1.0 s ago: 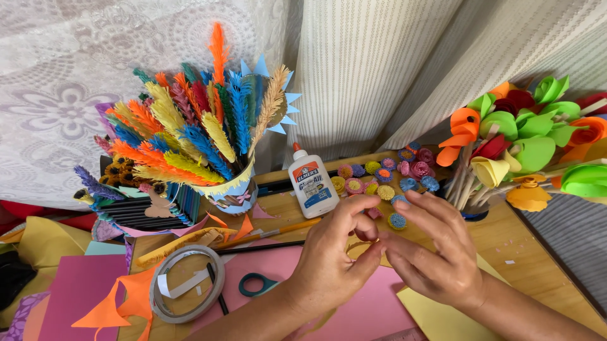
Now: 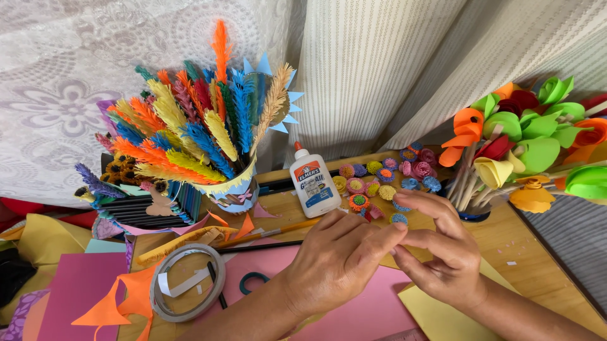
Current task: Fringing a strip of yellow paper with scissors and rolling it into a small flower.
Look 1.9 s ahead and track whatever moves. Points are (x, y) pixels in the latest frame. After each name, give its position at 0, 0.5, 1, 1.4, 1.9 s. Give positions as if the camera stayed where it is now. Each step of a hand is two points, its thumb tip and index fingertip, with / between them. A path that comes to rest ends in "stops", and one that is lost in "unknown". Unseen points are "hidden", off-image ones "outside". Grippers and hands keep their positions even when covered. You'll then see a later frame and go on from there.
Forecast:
fringed yellow paper strip: (391, 249) (380, 240) (366, 243) (366, 239) (365, 237)
left hand: (386, 237)/(397, 227) (374, 240)/(388, 212) (365, 236)/(368, 198) (369, 232)/(368, 196) (365, 232)/(360, 194)
right hand: (396, 246)/(392, 238) (393, 248)/(391, 240) (367, 255)/(365, 233) (367, 251)/(367, 227) (367, 246)/(367, 228)

